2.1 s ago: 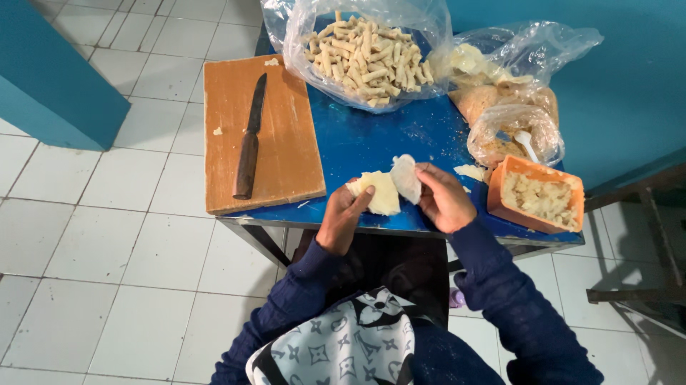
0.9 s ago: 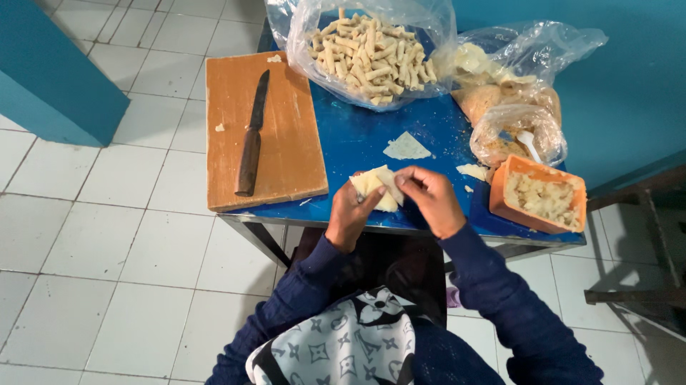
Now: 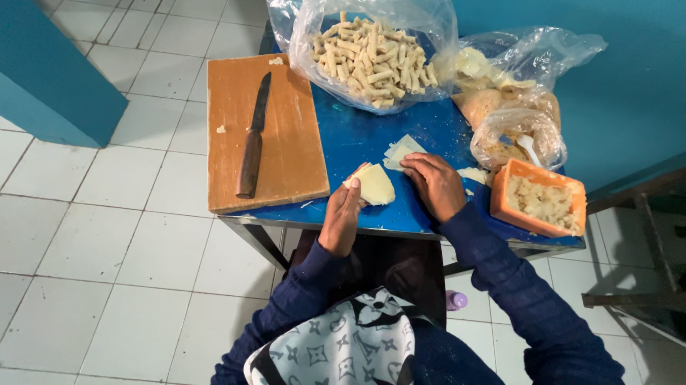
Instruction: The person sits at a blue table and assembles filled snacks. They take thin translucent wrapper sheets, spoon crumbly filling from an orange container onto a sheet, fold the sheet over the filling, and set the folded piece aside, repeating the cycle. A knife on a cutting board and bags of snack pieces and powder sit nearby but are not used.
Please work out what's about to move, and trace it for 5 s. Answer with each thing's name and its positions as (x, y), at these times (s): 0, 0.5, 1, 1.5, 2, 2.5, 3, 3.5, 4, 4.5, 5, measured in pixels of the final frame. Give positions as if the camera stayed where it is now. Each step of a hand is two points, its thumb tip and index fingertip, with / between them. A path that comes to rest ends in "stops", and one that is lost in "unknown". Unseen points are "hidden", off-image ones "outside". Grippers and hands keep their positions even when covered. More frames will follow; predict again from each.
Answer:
thin translucent wrapper sheet: hidden hidden hidden hidden (418, 169) (403, 163) (404, 164) (404, 164) hidden hidden hidden
thin translucent wrapper sheet: hidden hidden hidden hidden hidden hidden hidden (429, 160) (405, 170) stops
left hand: (354, 179)/(369, 165) (372, 183)/(377, 166) (378, 191)/(381, 172) (378, 194)/(382, 174) (367, 190)/(373, 172) (365, 187)/(372, 172) (364, 186)/(377, 174) (356, 182)/(368, 168) (351, 182)/(367, 167) (354, 181)/(373, 169) (383, 195)/(380, 171)
right hand: (405, 168)/(403, 159) (385, 192)/(384, 185) (391, 192)/(386, 190) (388, 195)/(387, 194) (436, 159)/(434, 160) (414, 182)/(406, 171) (375, 196)/(379, 187) (442, 157)/(437, 156) (415, 192)/(406, 181) (379, 194)/(381, 188) (388, 193)/(387, 193)

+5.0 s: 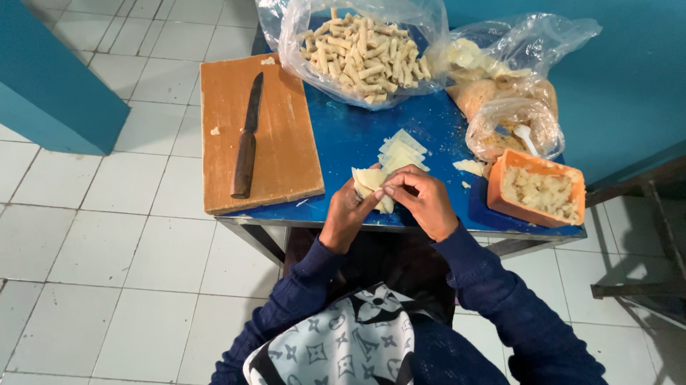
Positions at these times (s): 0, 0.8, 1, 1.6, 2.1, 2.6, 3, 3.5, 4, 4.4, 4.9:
thin translucent wrapper sheet: hidden hidden hidden (398, 187) (406, 181) (399, 163) (401, 176) stops
left hand: (382, 191)/(378, 168) (384, 196)/(379, 169) (388, 204)/(378, 168) (376, 205)/(384, 178) (374, 200)/(384, 181) (360, 194)/(362, 163) (361, 194)/(359, 162) (378, 201)/(367, 163) (387, 197)/(374, 163) (378, 192)/(373, 161) (382, 200)/(381, 163)
right hand: (387, 189)/(386, 189) (388, 195)/(385, 192) (389, 202)/(384, 193) (409, 186)/(400, 183) (420, 177)/(419, 179) (403, 177)/(404, 171) (412, 191)/(403, 181) (392, 198)/(399, 184) (397, 190)/(387, 187) (400, 195)/(394, 184) (391, 221)/(398, 194)

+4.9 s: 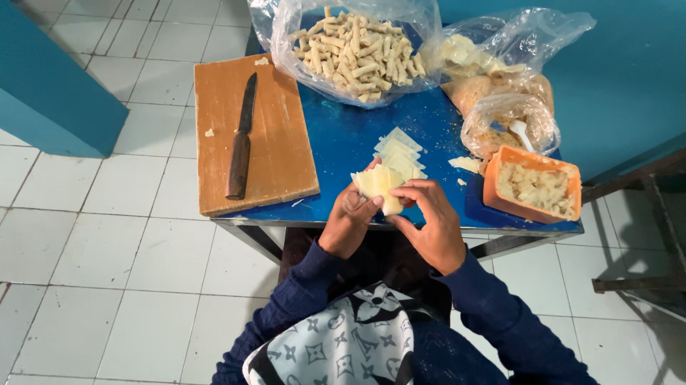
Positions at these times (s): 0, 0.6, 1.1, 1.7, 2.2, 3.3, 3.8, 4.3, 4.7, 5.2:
stack of pale yellow wrapper sheets: (378, 186) (386, 195) (386, 196) (387, 203) (386, 205) (376, 200) (363, 198) (360, 197) (360, 194) (372, 193)
thin translucent wrapper sheet: hidden hidden hidden hidden hidden (407, 213) (411, 158) (397, 178) (398, 177) (401, 170)
left hand: (380, 198)/(378, 161) (392, 211)/(381, 164) (394, 213)/(385, 167) (388, 209)/(391, 186) (389, 211)/(389, 189) (373, 201)/(380, 194) (358, 200)/(353, 191) (354, 199)/(349, 189) (350, 196)/(351, 180) (360, 196)/(368, 179)
right hand: (389, 219)/(395, 192) (407, 199)/(409, 193) (405, 198)/(408, 193) (402, 201)/(405, 198) (396, 206)/(402, 199) (427, 195)/(407, 181) (428, 160)/(426, 151) (403, 195)/(396, 180) (401, 196)/(400, 187) (382, 208)/(386, 190)

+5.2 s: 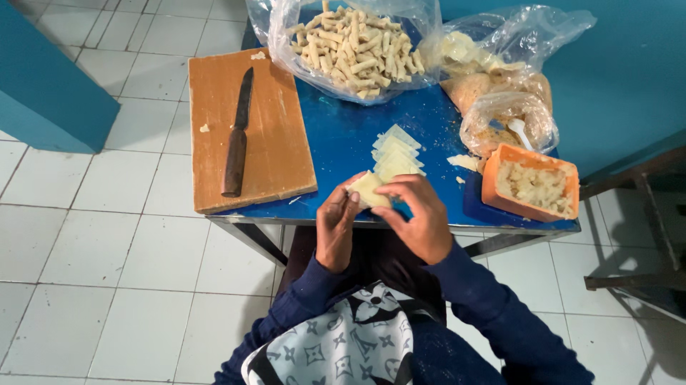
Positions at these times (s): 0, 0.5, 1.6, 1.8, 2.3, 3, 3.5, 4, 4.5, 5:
stack of pale yellow wrapper sheets: (369, 190) (374, 196) (372, 190) (375, 191) (372, 203) (352, 188) (296, 156) (296, 155) (301, 161) (301, 161)
thin translucent wrapper sheet: hidden (389, 189) (399, 179) (399, 179) (399, 179) (399, 179) hidden hidden hidden hidden
thin translucent wrapper sheet: hidden hidden hidden hidden (392, 197) (419, 164) (396, 194) (400, 198) stops
left hand: (357, 194)/(365, 177) (364, 193)/(360, 190) (345, 188)/(355, 188) (355, 189)/(365, 188) (375, 200)/(367, 195) (345, 184)/(339, 177) (286, 155)/(277, 137) (276, 157)/(272, 135) (284, 153)/(280, 130) (295, 149)/(284, 123)
right hand: (379, 206)/(383, 188) (397, 189)/(395, 188) (387, 207)/(392, 190) (384, 202)/(384, 193) (405, 196)/(399, 195) (433, 172)/(430, 166) (408, 214)/(396, 203) (549, 203)/(531, 184) (521, 227)/(542, 201) (522, 224)/(545, 202)

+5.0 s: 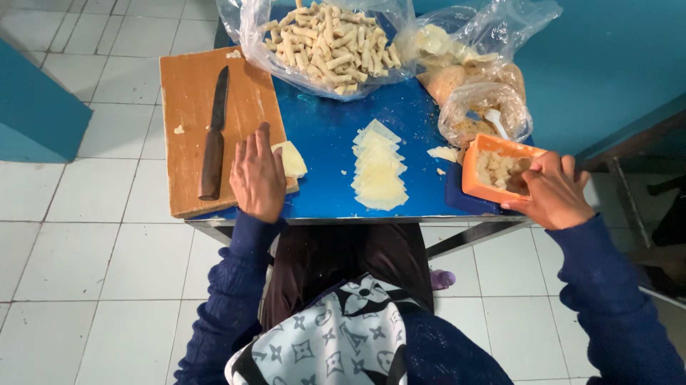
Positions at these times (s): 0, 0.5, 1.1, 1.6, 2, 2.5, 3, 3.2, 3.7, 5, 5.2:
left hand: (277, 148)/(264, 123) (290, 154)/(286, 138) (379, 221)/(377, 192) (383, 217)/(377, 197) (390, 223)/(379, 201) (387, 224)/(374, 200) (387, 224)/(373, 202) (386, 223)/(374, 201) (382, 212)/(371, 184) (383, 190)/(371, 170) (383, 191)/(371, 170)
right hand: (504, 212)/(525, 189) (495, 202)/(478, 172) (421, 191)/(392, 173) (423, 187)/(381, 170) (424, 171)/(395, 153) (523, 215)/(526, 188) (521, 208)/(528, 192) (520, 207)/(525, 196) (413, 182)/(385, 160) (409, 153)/(369, 137) (411, 155)/(374, 138)

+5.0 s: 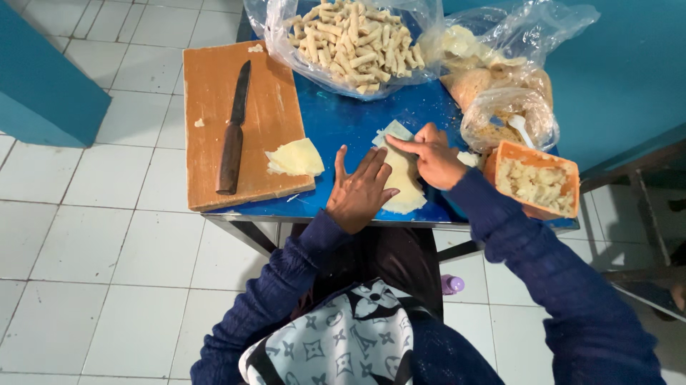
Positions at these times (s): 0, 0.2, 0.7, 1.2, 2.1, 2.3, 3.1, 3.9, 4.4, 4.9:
white plastic spoon: (519, 126) (519, 126) (519, 126) (519, 126) (519, 126) (519, 126) (519, 126) (522, 120) (526, 114) hidden
left hand: (396, 192)/(386, 170) (396, 192)/(385, 171) (394, 185)/(385, 162) (390, 182)/(379, 162) (384, 172)/(376, 143) (382, 165)/(377, 140) (388, 167)/(381, 143) (375, 182)/(377, 160) (373, 203)/(377, 186) (373, 211)/(373, 192)
right hand: (424, 155)/(385, 137) (426, 157)/(390, 138) (550, 180)/(518, 174) (566, 210)/(536, 208) (508, 210)/(506, 197) (428, 167)/(400, 143) (423, 134)/(398, 119) (538, 118)/(543, 114) (528, 117)/(527, 112) (516, 97)/(511, 99)

